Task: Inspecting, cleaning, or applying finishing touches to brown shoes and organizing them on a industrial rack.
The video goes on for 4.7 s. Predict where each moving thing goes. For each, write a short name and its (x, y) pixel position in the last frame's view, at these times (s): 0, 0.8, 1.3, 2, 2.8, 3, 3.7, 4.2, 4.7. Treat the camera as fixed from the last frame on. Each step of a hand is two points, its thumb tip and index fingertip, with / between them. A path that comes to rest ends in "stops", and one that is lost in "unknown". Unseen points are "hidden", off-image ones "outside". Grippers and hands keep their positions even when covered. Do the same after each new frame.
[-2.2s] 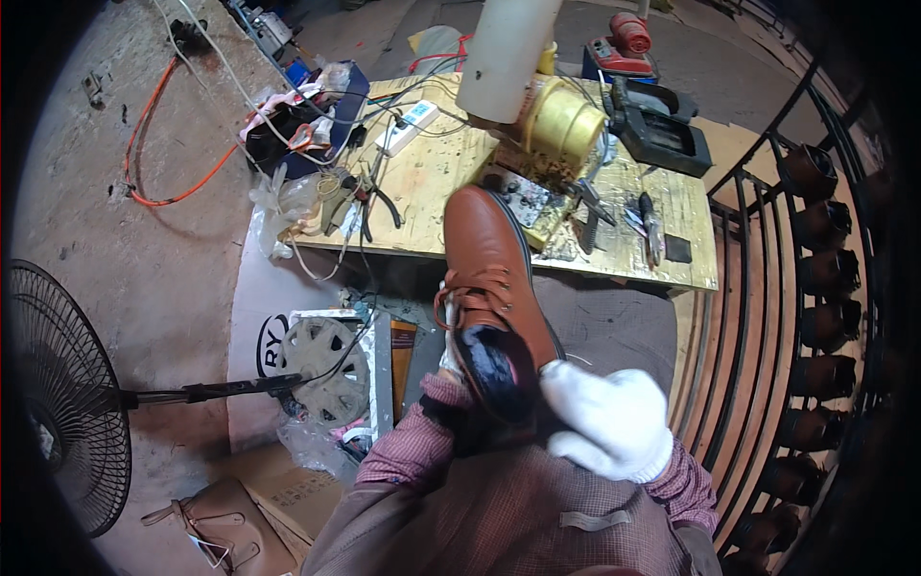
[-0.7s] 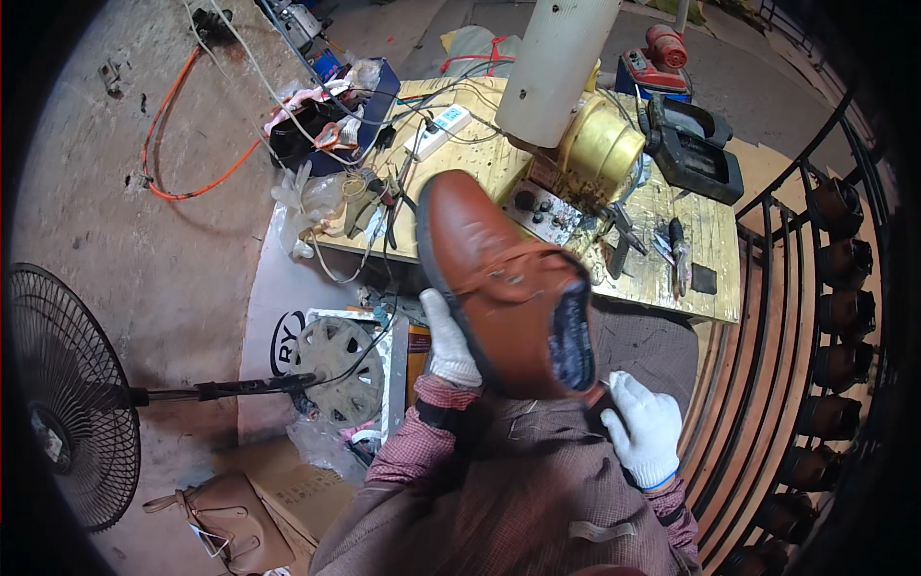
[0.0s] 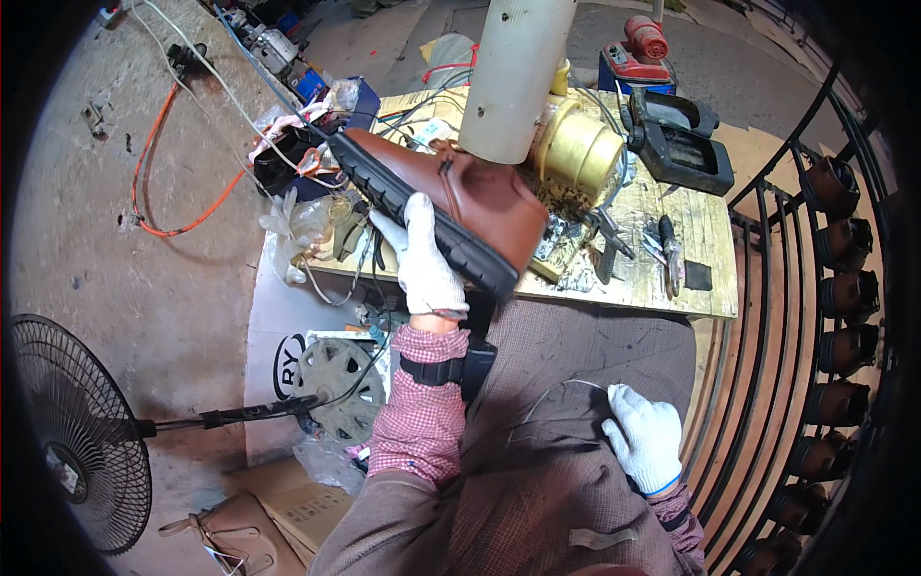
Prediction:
brown leather shoe: (443, 209) (473, 234) (435, 249) (431, 187) (427, 266) (435, 275) (443, 235) (435, 296) (495, 338)
left hand: (416, 202)/(382, 210) (432, 252)/(404, 246) (376, 252)/(398, 233) (417, 175)/(374, 189) (387, 272)/(373, 263) (368, 291)/(391, 258) (379, 250)/(415, 216) (389, 284)/(429, 257) (450, 321)/(487, 310)
right hand: (607, 426)/(617, 390) (528, 341)/(500, 313) (617, 426)/(619, 408) (605, 425)/(609, 401) (591, 428)/(592, 424) (595, 433)/(593, 418) (605, 436)/(607, 412) (604, 430)/(605, 405) (601, 433)/(604, 403)

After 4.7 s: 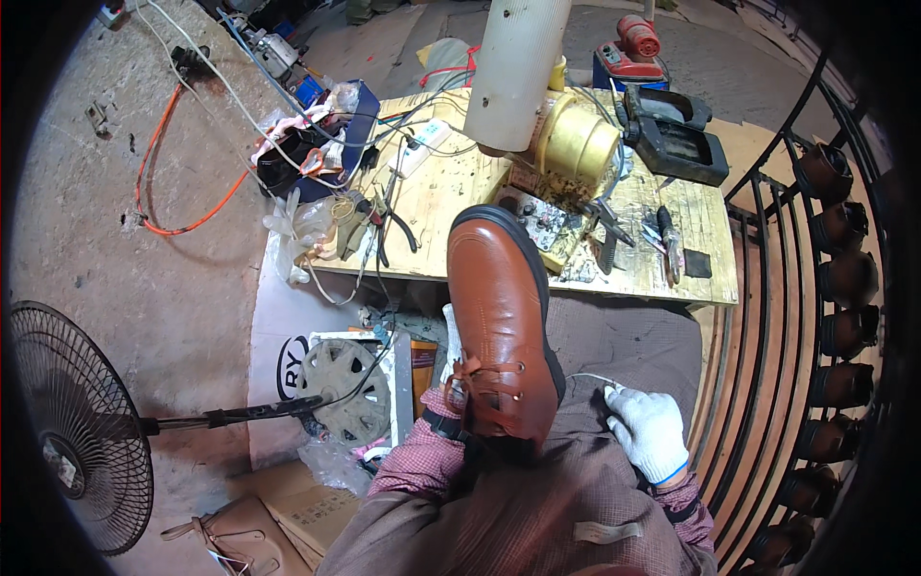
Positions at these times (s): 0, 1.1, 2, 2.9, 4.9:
brown leather shoe: hidden hidden hidden (588, 361) (435, 143)
left hand: (459, 311)/(494, 302) (690, 420)/(719, 364) (642, 335)/(637, 350) (508, 314)/(582, 319) (424, 145)/(355, 169)

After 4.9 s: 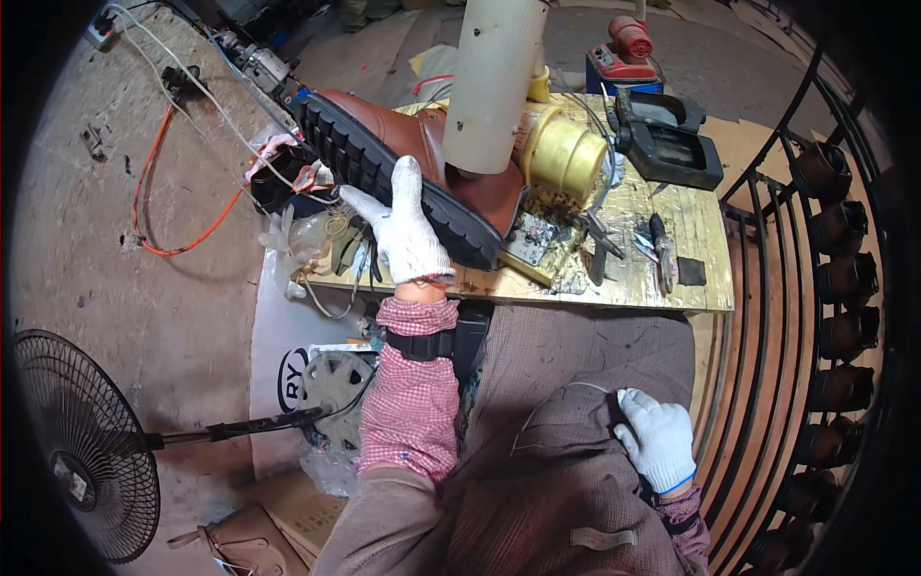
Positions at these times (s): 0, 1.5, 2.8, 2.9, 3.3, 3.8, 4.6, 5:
brown leather shoe: (410, 170) (446, 249) (591, 347) (691, 362) hidden hidden hidden hidden
brown leather shoe: hidden hidden hidden hidden hidden hidden (521, 332) (486, 257)
left hand: (406, 165)/(342, 188) (390, 257)/(427, 230) (487, 291)/(539, 288) (514, 276)/(564, 261) (738, 360)/(745, 288) (559, 281)/(582, 273) (490, 331)/(529, 304) (448, 277)/(480, 255)
right hand: (619, 427)/(627, 395) (615, 434)/(618, 413) (592, 453)/(577, 438) (640, 441)/(634, 420) unknown

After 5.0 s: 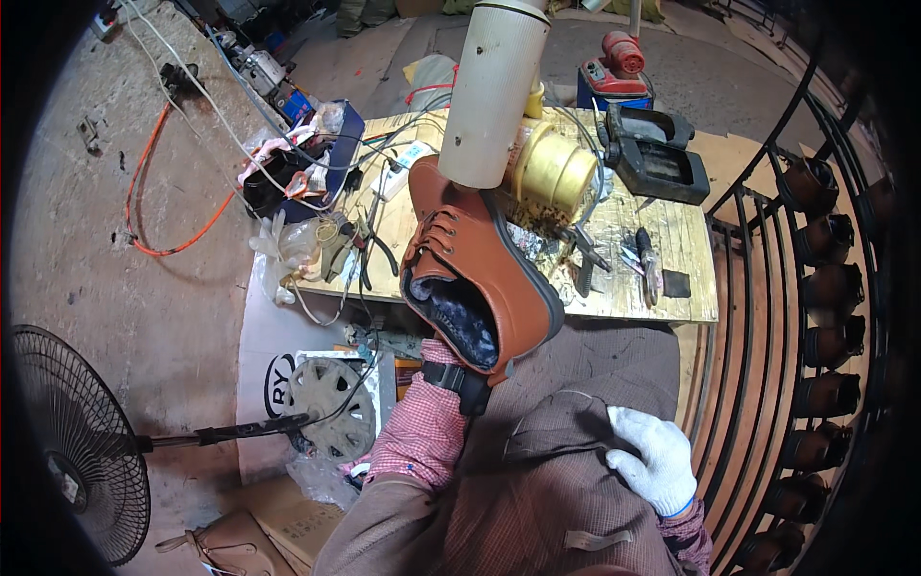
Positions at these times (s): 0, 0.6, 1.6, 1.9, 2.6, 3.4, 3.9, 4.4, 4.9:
brown leather shoe: (475, 266) (480, 279) (423, 210) (446, 234) (511, 344) hidden hidden hidden hidden
brown leather shoe: hidden hidden hidden hidden hidden hidden hidden (531, 326) (465, 253)
left hand: (437, 285)/(469, 264) (410, 273)/(461, 256) (386, 190)/(367, 197) (405, 249)/(388, 242) (451, 347)/(497, 326) (592, 302)/(591, 289) (571, 316)/(565, 294) (501, 337)/(530, 325) (416, 261)/(456, 236)
right hand: (605, 459)/(614, 420) (597, 439)/(600, 402) (592, 381)/(586, 334) (499, 321)/(471, 293) (580, 469)/(584, 409) unknown

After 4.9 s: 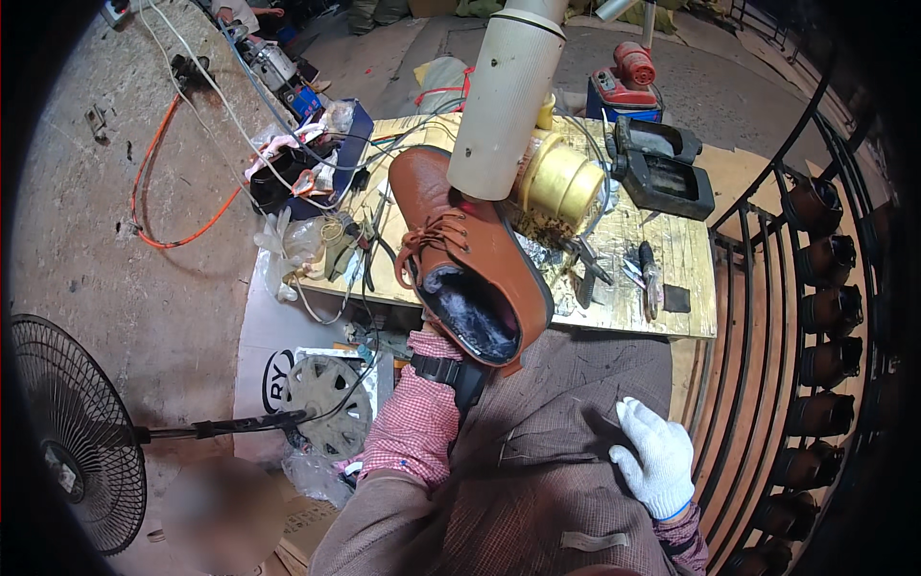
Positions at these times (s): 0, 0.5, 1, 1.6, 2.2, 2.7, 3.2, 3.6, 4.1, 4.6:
brown leather shoe: (468, 259) (481, 294) (432, 219) (428, 229) (422, 281) (480, 341) (480, 347) (502, 384) (519, 375) (520, 382)
metal air gun with blue hose: (590, 264) (590, 264) (590, 264) (590, 264) (590, 264) (590, 264) (590, 264) (591, 276) (657, 337) (644, 347)
left hand: (419, 265)/(460, 242) (413, 288)/(475, 270) (414, 218)/(376, 226) (406, 225)/(374, 235) (367, 289)/(394, 260) (469, 326)/(501, 319) (464, 321)/(506, 321) (456, 392)/(518, 407) (484, 336)/(539, 348) (502, 344)/(543, 354)
right hand: (613, 452)/(625, 409) (599, 438)/(604, 395) (623, 440)/(634, 403) (539, 332)/(511, 294) (585, 434)/(583, 420) (594, 441)/(595, 420) (605, 349)/(629, 294) (577, 287)/(581, 275) (632, 352)/(620, 327) (611, 368)/(618, 339)

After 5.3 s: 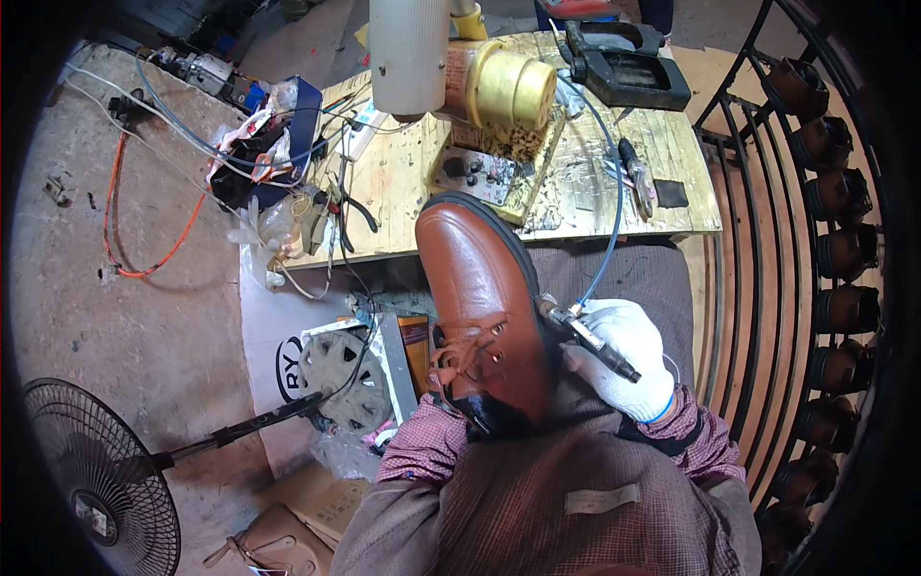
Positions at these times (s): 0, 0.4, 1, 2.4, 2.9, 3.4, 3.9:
brown leather shoe: (485, 314) (474, 291) (442, 252) (681, 141) hidden hidden hidden
metal air gun with blue hose: (587, 337) (595, 351) (576, 344) hidden (572, 162) stops
left hand: (512, 307)/(535, 295) (477, 262)/(513, 249) (426, 283)/(470, 257) (590, 257)/(639, 184) (591, 258)/(603, 275) (541, 271)/(555, 268) (619, 247)/(659, 211)
right hand: (573, 356)/(577, 349) (580, 370)/(590, 360) (571, 362)/(565, 343) (758, 377)/(777, 357) unknown

